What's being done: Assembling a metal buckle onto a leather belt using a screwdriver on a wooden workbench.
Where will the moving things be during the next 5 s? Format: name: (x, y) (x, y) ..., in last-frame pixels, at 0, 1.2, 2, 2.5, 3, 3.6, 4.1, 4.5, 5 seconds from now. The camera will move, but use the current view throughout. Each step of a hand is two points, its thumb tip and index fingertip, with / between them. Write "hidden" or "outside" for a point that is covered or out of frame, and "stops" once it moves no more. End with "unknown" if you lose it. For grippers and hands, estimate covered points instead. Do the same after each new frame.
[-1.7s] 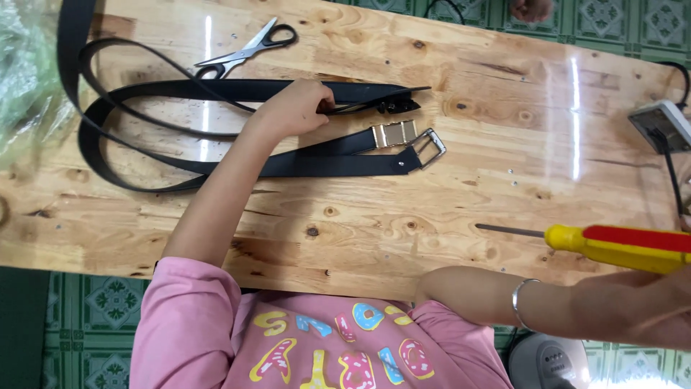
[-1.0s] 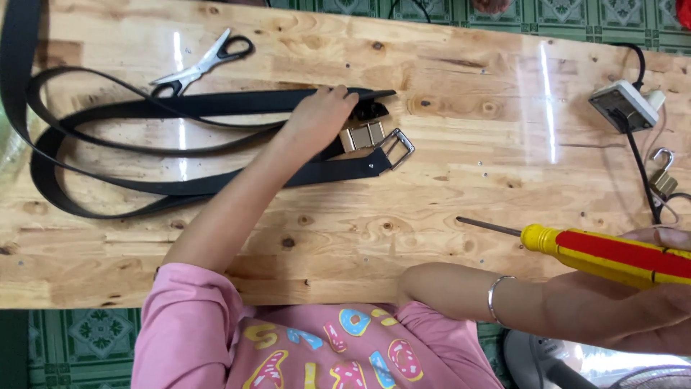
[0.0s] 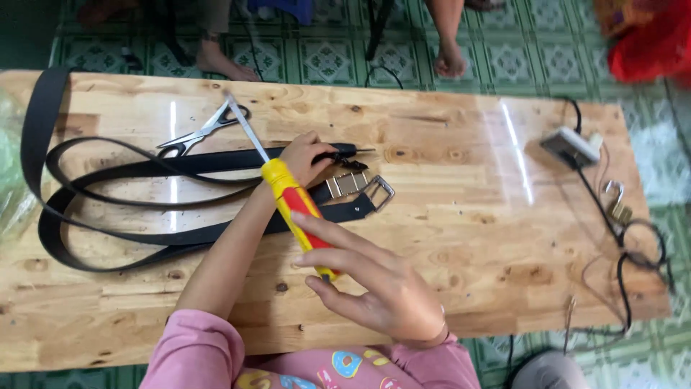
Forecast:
yellow and red screwdriver: (286, 192) (281, 213) (342, 213) (344, 212) (346, 193) (369, 202) (375, 199) (386, 221) (390, 222)
black belt with black buckle: (71, 188) (72, 187) (71, 187) (86, 201) (83, 209) (91, 206) (84, 206) (82, 202) (80, 195)
left hand: (332, 159)/(337, 151) (332, 160)/(339, 152) (328, 157)/(334, 148) (289, 137)/(295, 131) (271, 169)/(298, 171) (289, 196)/(310, 177) (304, 212)/(316, 181) (304, 232)/(302, 203) (313, 255)/(290, 229)
right hand: (310, 282)/(300, 264) (333, 263)/(314, 257) (344, 207)/(335, 189) (334, 222)/(323, 202) (335, 202)/(331, 182) (334, 195)/(333, 181) (332, 189)/(335, 171) (337, 211)/(346, 204) (338, 221)/(337, 209)

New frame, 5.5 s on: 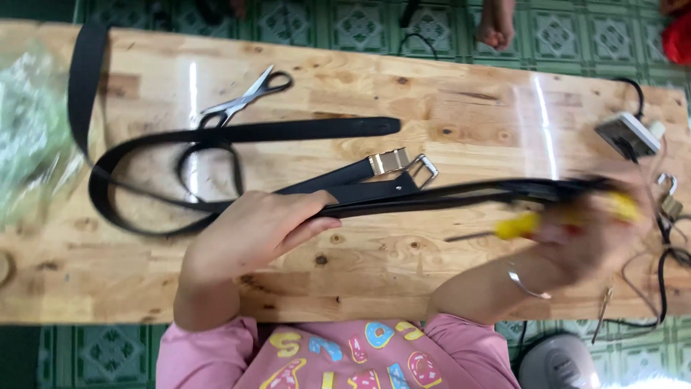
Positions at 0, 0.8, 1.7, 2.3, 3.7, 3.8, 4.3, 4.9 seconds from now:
yellow and red screwdriver: (534, 224) (550, 181) (418, 232) (402, 232) (423, 211) (432, 209) (459, 224) (404, 187)
black belt with black buckle: (362, 207) (346, 198) (346, 130) (337, 123) (271, 126) (272, 127) (287, 145) (283, 183)
left hand: (333, 232)/(323, 217) (270, 232)/(251, 249) (336, 142)/(375, 159) (355, 143)/(363, 146) (347, 197)/(336, 161) (311, 196)/(318, 148) (137, 198)/(218, 95) (174, 173)/(197, 156)
right hand: (597, 200)/(606, 200) (614, 125)/(606, 135) (382, 229)/(363, 234) (372, 233)/(354, 235) (378, 213)/(375, 191) (386, 215)/(383, 191) (413, 231)/(403, 207) (376, 197)/(361, 176)

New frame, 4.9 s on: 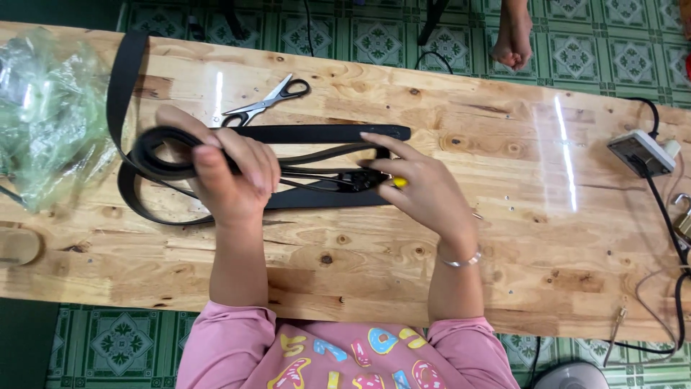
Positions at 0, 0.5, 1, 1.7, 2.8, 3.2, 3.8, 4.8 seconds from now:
yellow and red screwdriver: (399, 182) (400, 192) (415, 201) (456, 252) (524, 255) (427, 232) (400, 215) (463, 197)
black belt with black buckle: (283, 168) (279, 184) (342, 236) (391, 261) (359, 233) (318, 195) (335, 185) (357, 193)
left hand: (184, 146)/(206, 135) (232, 173)/(226, 145) (366, 278)/(366, 254) (390, 296)/(408, 271) (375, 273)/(390, 244) (353, 235)/(356, 187) (352, 239)/(319, 153) (349, 197)/(356, 189)
right hand: (373, 190)/(359, 169) (365, 200)/(355, 194) (379, 208)/(367, 189) (413, 279)/(406, 240) (452, 260)/(468, 233) (387, 229)/(381, 216) (359, 231)/(361, 205) (431, 204)/(422, 185)

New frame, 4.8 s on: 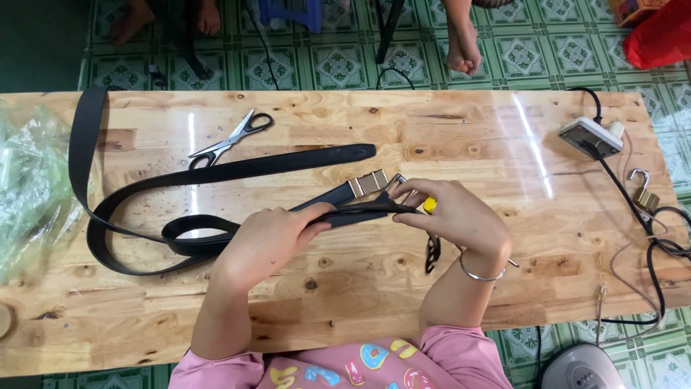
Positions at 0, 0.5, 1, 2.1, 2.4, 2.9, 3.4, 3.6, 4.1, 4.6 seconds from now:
yellow and red screwdriver: (430, 205) (413, 205) (369, 241) (328, 221) (317, 226) (331, 222) (344, 240) (346, 241) (350, 235) (350, 223)
black belt with black buckle: (329, 216) (321, 170) (266, 208) (175, 225) (162, 246) (157, 246) (162, 248) (165, 248) (166, 241) (162, 222)
left hand: (321, 222)/(328, 212) (280, 183)/(286, 162) (211, 163)/(238, 152) (50, 213)/(53, 178) (21, 260)/(25, 211) (15, 250)/(31, 207) (12, 252)/(21, 215) (5, 272)/(15, 220) (6, 277)/(15, 225) (2, 239)/(36, 198)
right hand: (401, 216)/(391, 200) (386, 223)/(384, 207) (331, 256)/(324, 247) (290, 257)/(289, 176) (277, 258)/(276, 210) (287, 236)/(293, 214) (288, 261)/(302, 246) (291, 265)/(322, 247) (299, 260)/(318, 225) (299, 239)/(328, 226)

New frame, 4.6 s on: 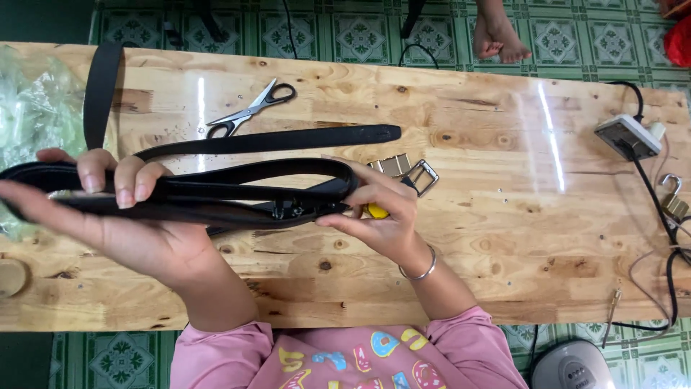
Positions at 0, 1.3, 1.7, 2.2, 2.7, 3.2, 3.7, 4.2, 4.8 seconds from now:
yellow and red screwdriver: (377, 210) (383, 198) (359, 214) (350, 223) (345, 244) (360, 235) (408, 229) (363, 239) (359, 255)
black belt with black buckle: (184, 194) (183, 170) (234, 112) (229, 159) (249, 214) (269, 202) (301, 181) (257, 203) (254, 212)
left hand: (17, 202)/(51, 159) (211, 156)/(247, 162) (340, 173)/(333, 183) (262, 135)/(261, 155) (137, 160)/(151, 143) (158, 150)/(201, 138) (198, 135)/(224, 157) (108, 142)/(147, 142) (131, 125)/(144, 170)
right hand: (322, 223)/(353, 212) (328, 205)/(344, 159) (319, 229)/(343, 209) (323, 238)/(323, 208) (319, 258)/(318, 233) (339, 248)/(337, 229) (382, 245)/(387, 236) (335, 255)/(331, 235) (329, 266)/(348, 252)

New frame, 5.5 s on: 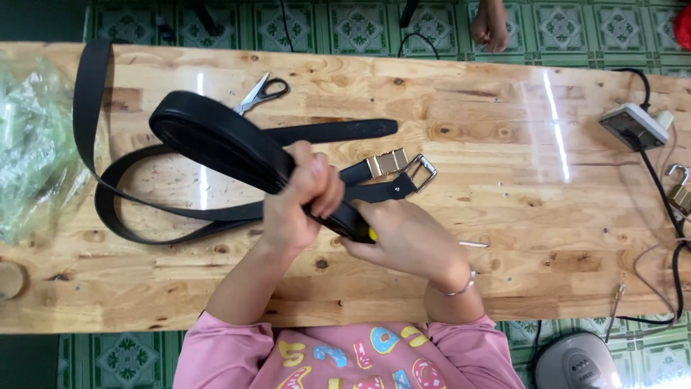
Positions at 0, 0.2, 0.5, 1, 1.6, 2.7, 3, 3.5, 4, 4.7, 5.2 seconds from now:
yellow and red screwdriver: (373, 233) (375, 222) (413, 239) (468, 265) (433, 244) (412, 257) (400, 265) (401, 280) (404, 282) (448, 233) (418, 231)
black belt with black buckle: (254, 157) (220, 150) (342, 231) (380, 249) (351, 239) (353, 246) (349, 250) (348, 261) (349, 264) (372, 221) (348, 221)
left hand: (321, 169)/(309, 187) (290, 138)/(278, 178) (337, 223)/(336, 202) (351, 251)/(353, 230) (347, 264)/(359, 225) (355, 259)/(357, 227) (351, 260)/(354, 231) (348, 276)/(354, 242) (348, 276)/(358, 246) (387, 274)/(394, 196) (333, 228)/(352, 194)
right hand: (345, 243)/(354, 219) (335, 248)/(339, 193) (347, 275)/(370, 180) (393, 286)/(409, 247) (372, 269)/(371, 226) (362, 257)/(369, 226) (358, 255)/(362, 228) (353, 275)/(364, 240) (353, 280)/(365, 243) (380, 244)/(399, 198) (356, 244)/(373, 198)

